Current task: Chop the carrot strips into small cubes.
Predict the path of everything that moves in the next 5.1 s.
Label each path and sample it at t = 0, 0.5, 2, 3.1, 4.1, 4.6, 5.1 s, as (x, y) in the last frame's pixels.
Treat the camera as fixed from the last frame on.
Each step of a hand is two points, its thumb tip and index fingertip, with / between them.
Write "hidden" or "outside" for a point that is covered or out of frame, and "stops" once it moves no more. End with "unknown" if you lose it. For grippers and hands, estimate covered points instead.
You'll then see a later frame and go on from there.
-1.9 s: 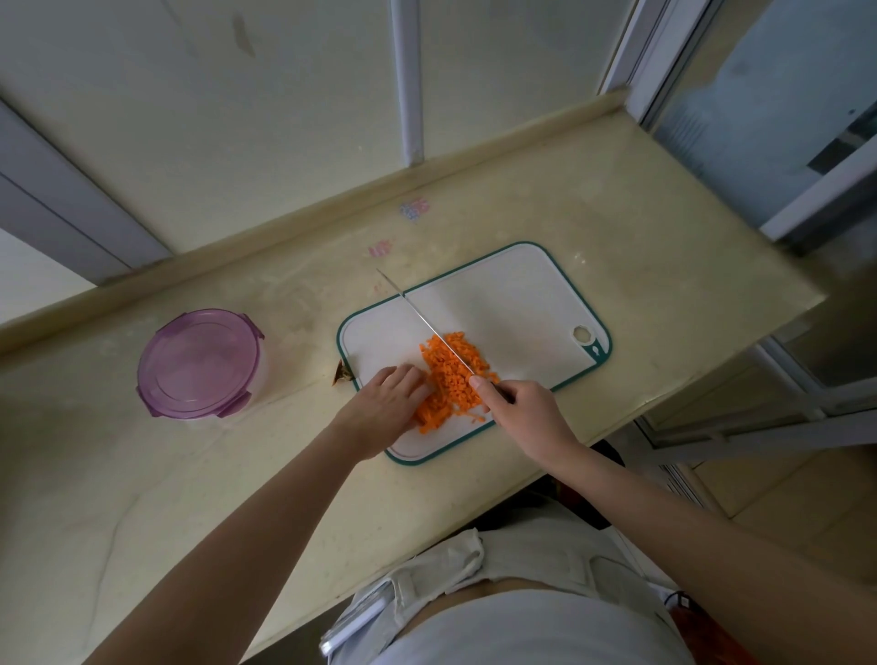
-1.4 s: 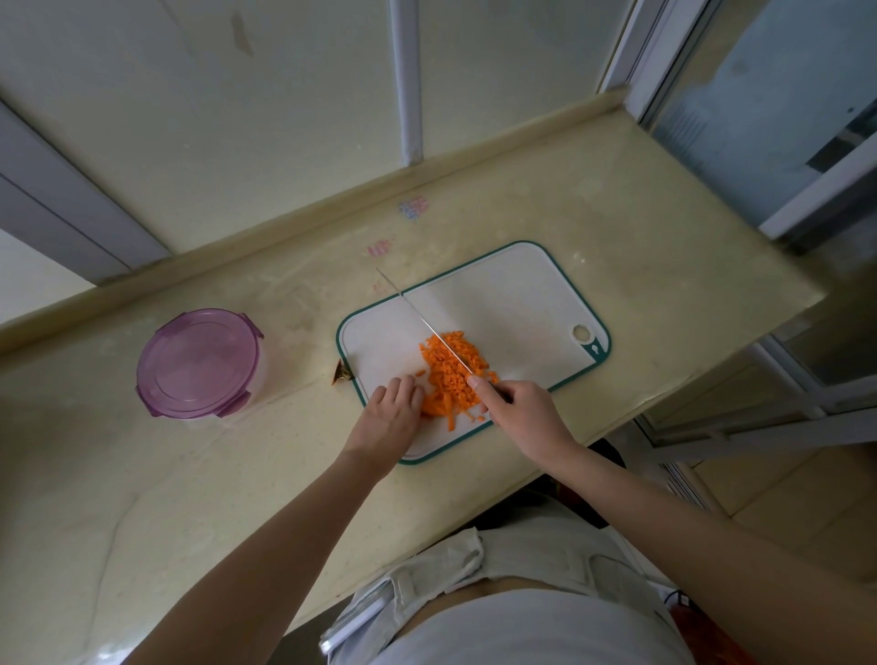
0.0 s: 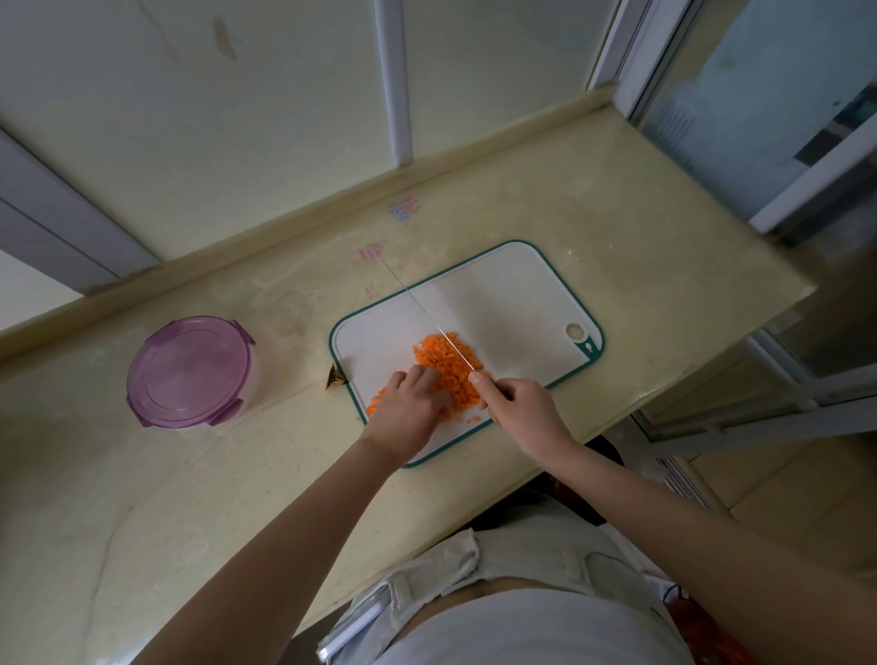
steel kitchen knife: (441, 333) (440, 335) (445, 326) (430, 342) (423, 352) (425, 360) (418, 364)
left hand: (433, 422)/(438, 408) (431, 419)/(416, 361) (422, 420)/(431, 402) (394, 446)/(409, 387) (432, 413)/(412, 367) (414, 433)/(411, 388) (417, 433)/(414, 398)
right hand: (471, 373)/(482, 411) (468, 374)/(478, 415) (475, 370)/(481, 415) (458, 381)/(468, 425) (456, 387)/(467, 432) (457, 390)/(466, 439) (446, 392)/(466, 442)

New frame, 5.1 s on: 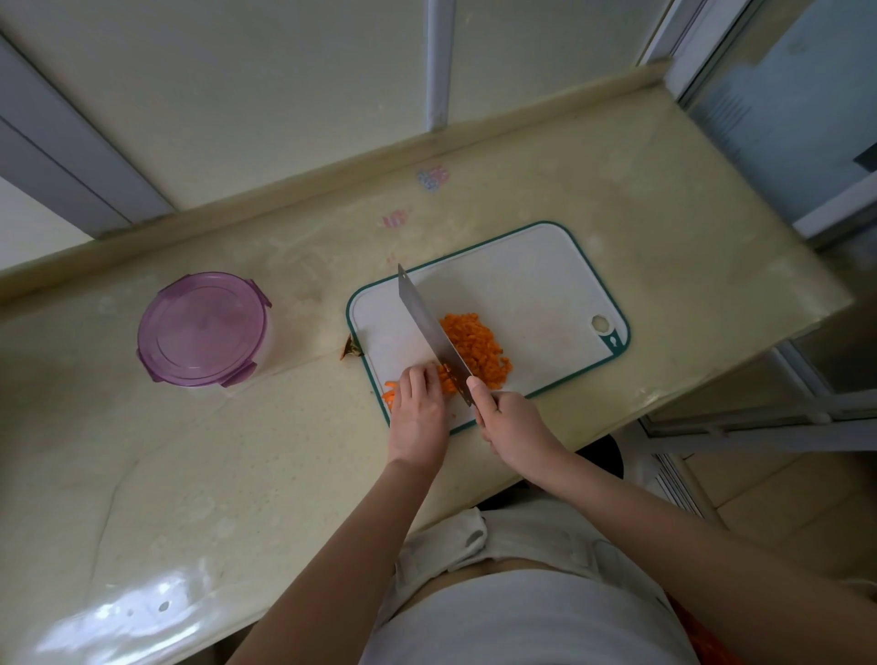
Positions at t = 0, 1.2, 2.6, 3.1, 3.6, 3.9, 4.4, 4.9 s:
steel kitchen knife: (440, 343) (444, 319) (442, 322) (438, 336) (432, 343) (427, 343) (439, 326) (440, 329)
left hand: (430, 412)/(429, 376) (424, 404)/(426, 348) (417, 446)/(416, 386) (447, 395)/(416, 349) (424, 401)/(415, 355) (425, 396)/(420, 356) (424, 395)/(424, 352) (438, 399)/(427, 370)
right hand: (467, 374)/(483, 427) (476, 350)/(488, 406) (472, 352)/(487, 404) (470, 368)/(489, 420) (462, 377)/(480, 427) (456, 380)/(472, 427) (472, 353)/(480, 404) (473, 361)/(488, 413)

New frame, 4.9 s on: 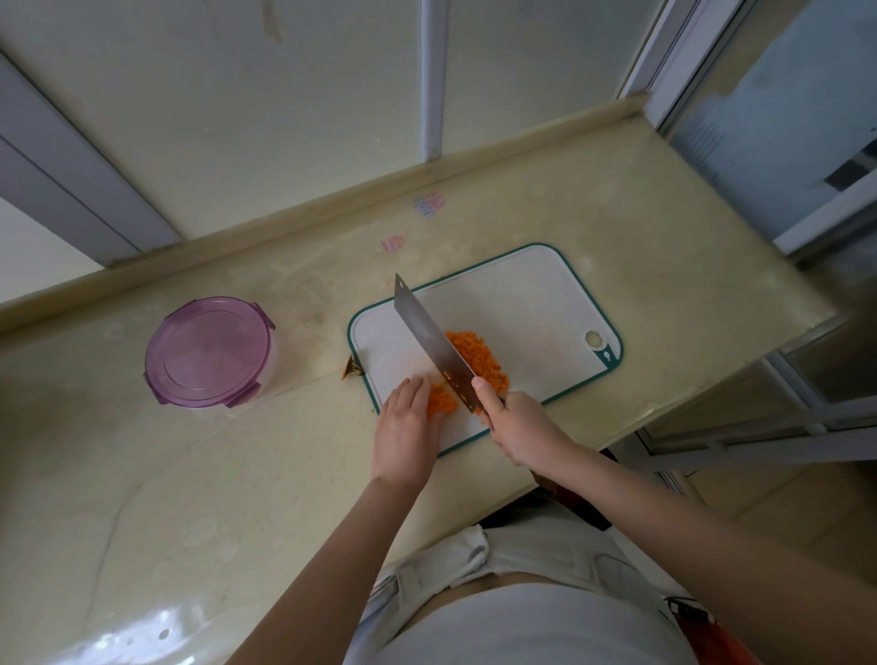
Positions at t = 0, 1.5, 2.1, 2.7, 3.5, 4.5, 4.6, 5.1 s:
steel kitchen knife: (438, 347) (437, 348) (436, 365) (427, 367) (437, 350) (417, 373) (419, 373) (431, 354)
left hand: (438, 416)/(427, 388) (430, 432)/(436, 403) (429, 418)/(430, 401) (430, 429)/(434, 409) (428, 414)/(432, 393) (428, 420)/(433, 409) stops
right hand: (472, 377)/(488, 427) (469, 377)/(487, 428) (472, 393)/(495, 444) (458, 402)/(483, 448) (469, 382)/(489, 429) (449, 413)/(464, 449) (450, 407)/(472, 448) (464, 385)/(493, 431)

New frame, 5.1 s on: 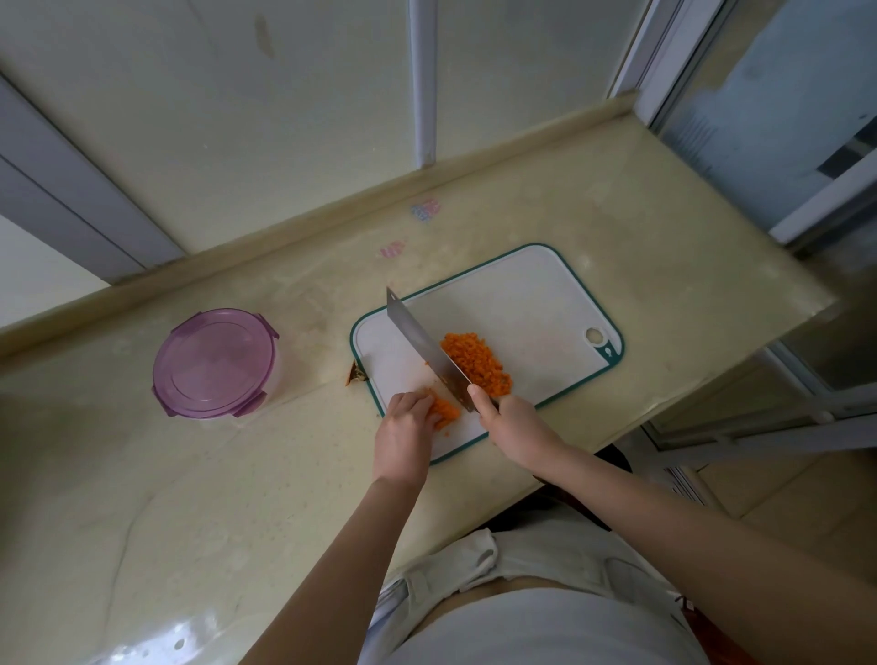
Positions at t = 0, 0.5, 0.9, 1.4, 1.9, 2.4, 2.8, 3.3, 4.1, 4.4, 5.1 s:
steel kitchen knife: (433, 357) (432, 364) (429, 375) (418, 363) (440, 345) (432, 376) (424, 374) (422, 371) (415, 365) (432, 351) (433, 373)
left hand: (437, 424)/(434, 407) (427, 420)/(420, 395) (424, 424)/(427, 418) stops
right hand: (467, 386)/(498, 430) (467, 393)/(494, 439) (461, 399)/(491, 443) (450, 393)/(484, 434) (476, 375)/(493, 422) (466, 402)/(490, 450) (457, 405)/(472, 442) (454, 407)/(482, 442) (449, 397)/(479, 443) (466, 378)/(492, 425) (466, 401)/(491, 446)

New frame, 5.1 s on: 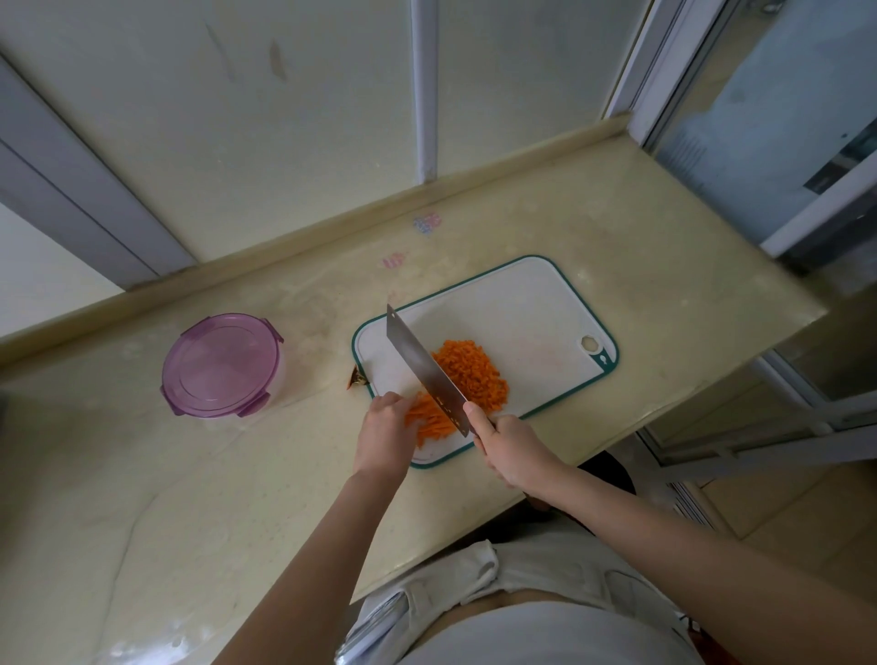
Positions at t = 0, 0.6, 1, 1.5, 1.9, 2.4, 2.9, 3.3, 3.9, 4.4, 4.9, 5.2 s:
steel kitchen knife: (430, 376) (421, 384) (413, 380) (428, 369) (432, 364) (424, 383) (413, 373) (427, 363) (425, 380) (418, 380) (413, 370) (416, 365)
left hand: (417, 415)/(418, 397) (411, 455)/(423, 434) (411, 450)/(422, 432) (423, 433)/(426, 420) (423, 415)/(422, 396) (413, 421)/(419, 429) (415, 428)/(422, 432) (412, 412)/(424, 413) (417, 409)/(420, 404) (416, 407)/(424, 405) (412, 407)/(416, 415) (412, 409)/(415, 416)
right hand: (462, 403)/(486, 448) (452, 414)/(476, 458) (446, 418)/(471, 453) (458, 395)/(484, 435) (466, 392)/(490, 433) (457, 414)/(490, 454) (446, 409)/(473, 443) (459, 388)/(489, 431) (456, 403)/(483, 448) (451, 407)/(484, 447) (447, 397)/(479, 438) (450, 386)/(484, 427)

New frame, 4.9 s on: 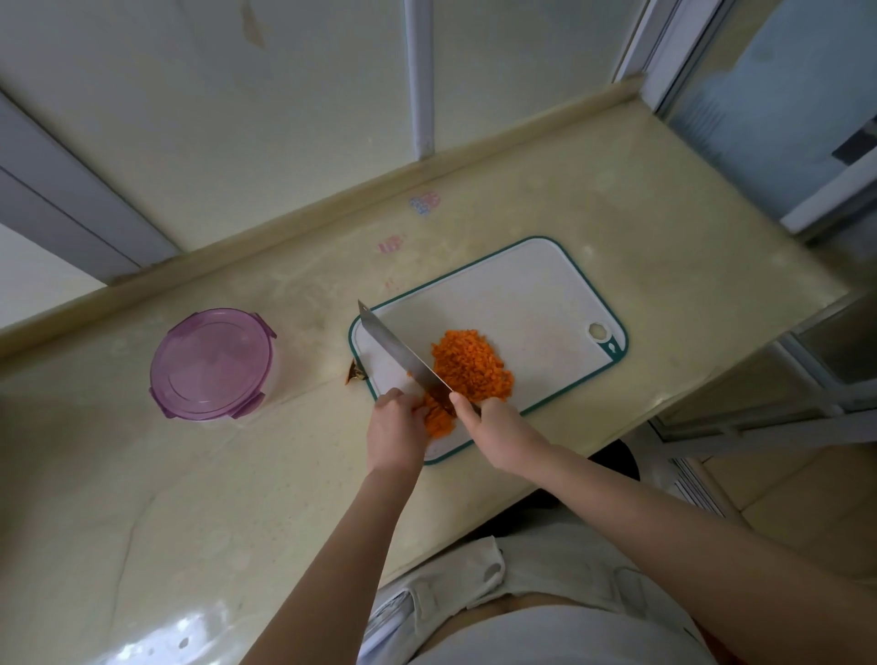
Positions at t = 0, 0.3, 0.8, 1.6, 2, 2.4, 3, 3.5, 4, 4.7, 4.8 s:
steel kitchen knife: (414, 366) (417, 361) (419, 362) (423, 380) (420, 376) (428, 364) (427, 376) (422, 383) (410, 376) (426, 374) (424, 379)
left hand: (414, 403)/(418, 410) (414, 404)/(417, 411) (414, 406)/(413, 387) (415, 401)/(419, 400) (414, 404)/(419, 406) (414, 403)/(420, 404) (415, 410)/(408, 389) (416, 406)/(419, 408) (416, 404)/(419, 407) (437, 425)/(427, 407) (435, 428)/(424, 405)
right hand: (450, 394)/(484, 436) (453, 382)/(489, 426) (456, 388)/(490, 436) (457, 413)/(486, 444) (455, 403)/(487, 445) (466, 387)/(491, 433) (467, 405)/(494, 452) (454, 412)/(484, 453) (443, 414)/(475, 460) (463, 403)/(492, 451) (460, 407)/(492, 455)

